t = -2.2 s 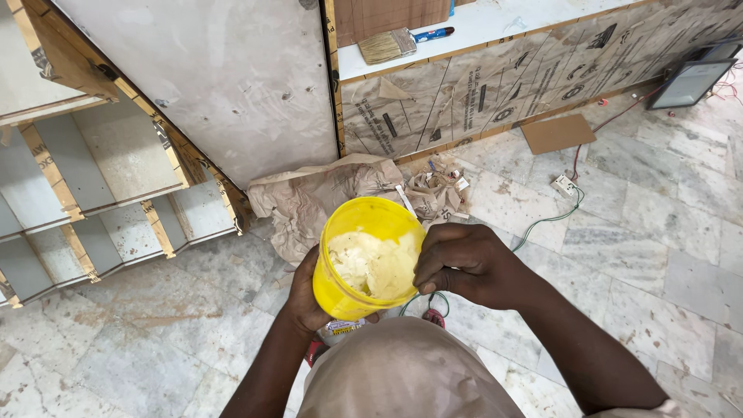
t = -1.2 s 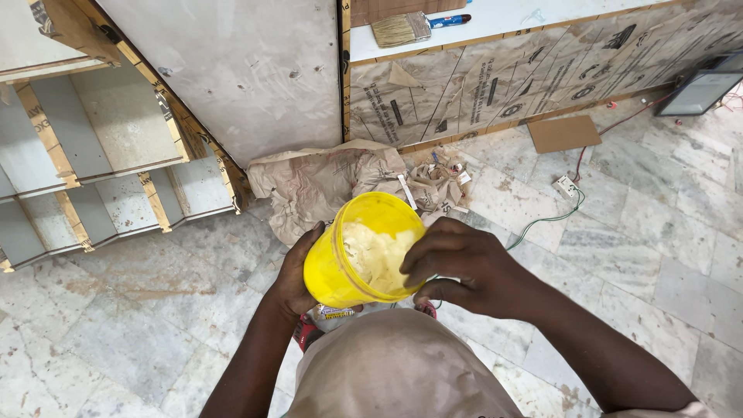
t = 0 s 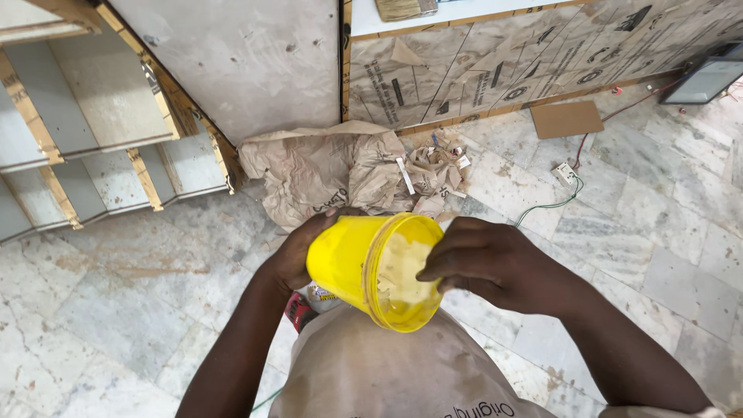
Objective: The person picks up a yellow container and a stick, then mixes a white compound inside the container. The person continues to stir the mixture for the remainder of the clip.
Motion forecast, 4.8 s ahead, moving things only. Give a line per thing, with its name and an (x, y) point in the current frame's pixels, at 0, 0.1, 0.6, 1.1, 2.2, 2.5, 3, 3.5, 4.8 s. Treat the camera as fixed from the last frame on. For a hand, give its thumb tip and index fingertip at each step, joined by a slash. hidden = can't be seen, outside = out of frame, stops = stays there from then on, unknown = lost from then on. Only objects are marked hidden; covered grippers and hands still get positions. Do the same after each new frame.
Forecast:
yellow plastic container: (375, 269) (379, 269) (381, 280) (373, 290) (369, 289) (363, 277) (368, 267) (337, 258) (328, 232)
small flat paste-coated mixing stick: (406, 271) (405, 275) (404, 296) hidden hidden hidden hidden (370, 255) hidden
left hand: (335, 211)/(365, 218) (335, 209)/(366, 216) (344, 218)/(373, 227) (349, 226)/(377, 237) (341, 229)/(372, 234) (331, 220)/(364, 222) (332, 211)/(372, 213) (297, 199)/(342, 198) (260, 201)/(294, 164)
right hand: (441, 292)/(426, 275) (443, 309)/(427, 288) (446, 326)/(423, 318) (390, 317)/(385, 298) (390, 323)/(375, 309) (392, 297)/(374, 276) (369, 317)/(351, 302) (399, 262)/(394, 243) (322, 287)/(317, 278)

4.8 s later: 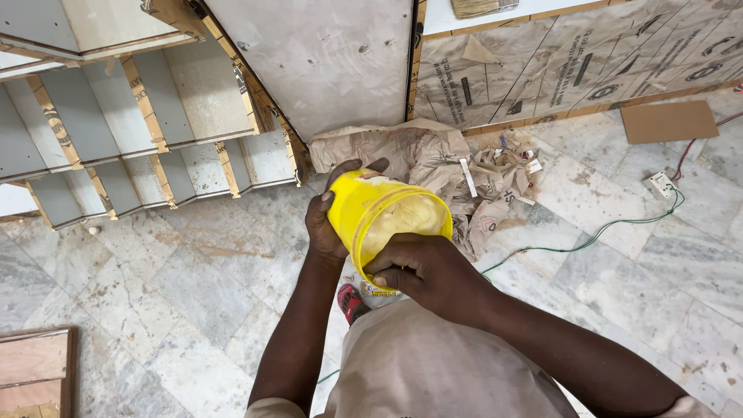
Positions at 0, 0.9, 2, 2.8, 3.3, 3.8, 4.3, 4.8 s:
yellow plastic container: (388, 229) (388, 234) (388, 238) (402, 232) (438, 264) (439, 267) (449, 270) (449, 270)
small flat paste-coated mixing stick: hidden hidden (364, 246) hidden hidden hidden hidden (449, 273)
left hand: (327, 194)/(360, 161) (326, 198)/(361, 164) (331, 199)/(366, 170) (345, 204)/(375, 184) (394, 223)/(406, 219) (416, 257)/(413, 226) (432, 267)/(430, 225) (420, 272)/(430, 219)
right hand: (379, 281)/(375, 272) (373, 288)/(369, 277) (384, 280)/(369, 259) (390, 262)/(386, 246) (407, 269)/(403, 257) (423, 280)/(415, 271) (427, 280)/(426, 266) (468, 280)/(467, 268)

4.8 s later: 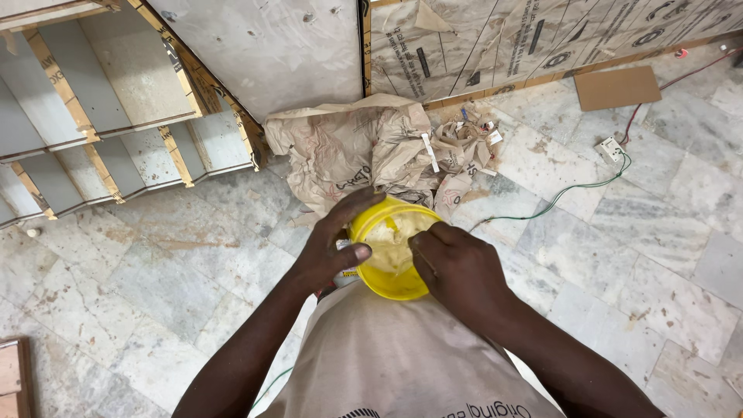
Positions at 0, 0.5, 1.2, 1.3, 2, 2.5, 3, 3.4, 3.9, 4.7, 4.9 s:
yellow plastic container: (397, 247) (351, 224) (362, 211) (359, 203) (381, 164) (451, 171) (478, 173) (440, 168) (363, 140) (338, 83) (365, 72)
small flat paste-coated mixing stick: (398, 251) (379, 229) (352, 199) (383, 202) (418, 190) (439, 183) (489, 176) (486, 142) (494, 94) outside (497, 69)
left hand: (367, 252)/(378, 197) (325, 223)/(333, 176) (339, 210)/(346, 159) (336, 204)/(338, 152) (369, 162)/(360, 113) (442, 168)/(428, 123) (470, 164)/(457, 126) (437, 152)/(425, 128) (365, 134)/(343, 109) (316, 91)/(296, 68) (334, 83)/(311, 46)
right hand: (417, 256)/(415, 244) (570, 209)/(566, 197) (389, 221)/(367, 215) (420, 202)/(401, 201) (399, 197)/(383, 184) (454, 177)/(440, 172) (503, 153)/(491, 145) (498, 126)/(491, 116) (515, 82)/(508, 71) outside (506, 58)/(501, 52)

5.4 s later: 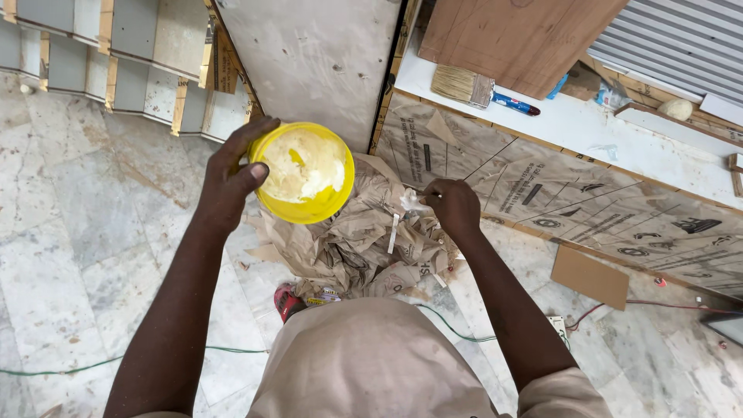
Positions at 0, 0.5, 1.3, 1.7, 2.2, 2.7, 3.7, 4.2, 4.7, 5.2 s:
yellow plastic container: (301, 172) (302, 199) (339, 171) (354, 173) (239, 142) (281, 168) (335, 167) (340, 175) (342, 176) (347, 180)
small flat paste-coated mixing stick: (413, 201) (375, 189) hidden hidden (446, 139) (394, 173) hidden hidden hidden hidden
left hand: (265, 172)/(272, 127) (268, 198)/(272, 158) (295, 181)/(300, 126) (322, 183)/(312, 135) (185, 154)/(194, 118) (213, 181)/(234, 129) (303, 191)/(287, 130) (304, 201)/(290, 138) (309, 203)/(292, 140) (312, 197)/(301, 146)
right hand: (423, 201)/(428, 199) (398, 196)/(391, 188) (316, 186)/(315, 165) (325, 178)/(323, 166) (455, 133)/(464, 127) (399, 166)/(395, 156) (298, 152)/(296, 152) (296, 159)/(293, 157) (295, 164)/(296, 155) (299, 170)/(303, 154)

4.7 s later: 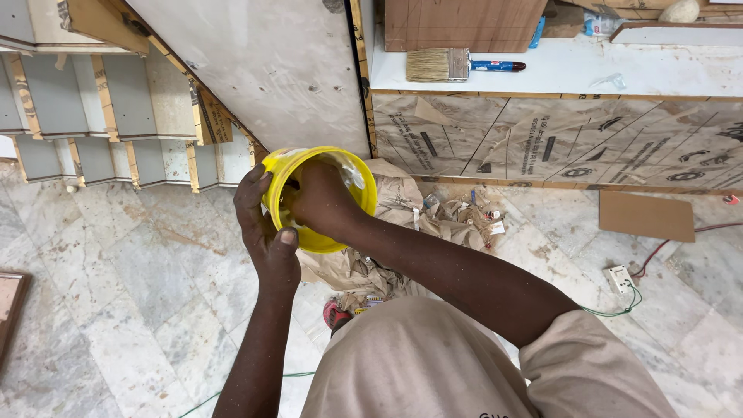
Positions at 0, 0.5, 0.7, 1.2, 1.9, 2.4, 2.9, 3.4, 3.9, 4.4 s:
yellow plastic container: (319, 197) (327, 199) (326, 200) (321, 194) (332, 192) (340, 189) (338, 190) (322, 188) (327, 188) (314, 191)
left hand: (291, 233)/(266, 177) (294, 226)/(277, 179) (282, 222)/(274, 175) (275, 214)/(271, 169) (290, 211)/(286, 168) (298, 205)/(294, 164) (298, 207)/(292, 166) (276, 208)/(273, 164) (293, 206)/(282, 164) (272, 207)/(266, 166)
right hand: (282, 195)/(283, 186) (289, 200)/(289, 184) (290, 194)/(296, 186) (286, 178)/(283, 174) (295, 176)/(293, 176) (304, 171)/(301, 169) (297, 176)/(300, 176) (289, 171)/(290, 180) (293, 175)/(292, 173) (292, 174)/(302, 179)

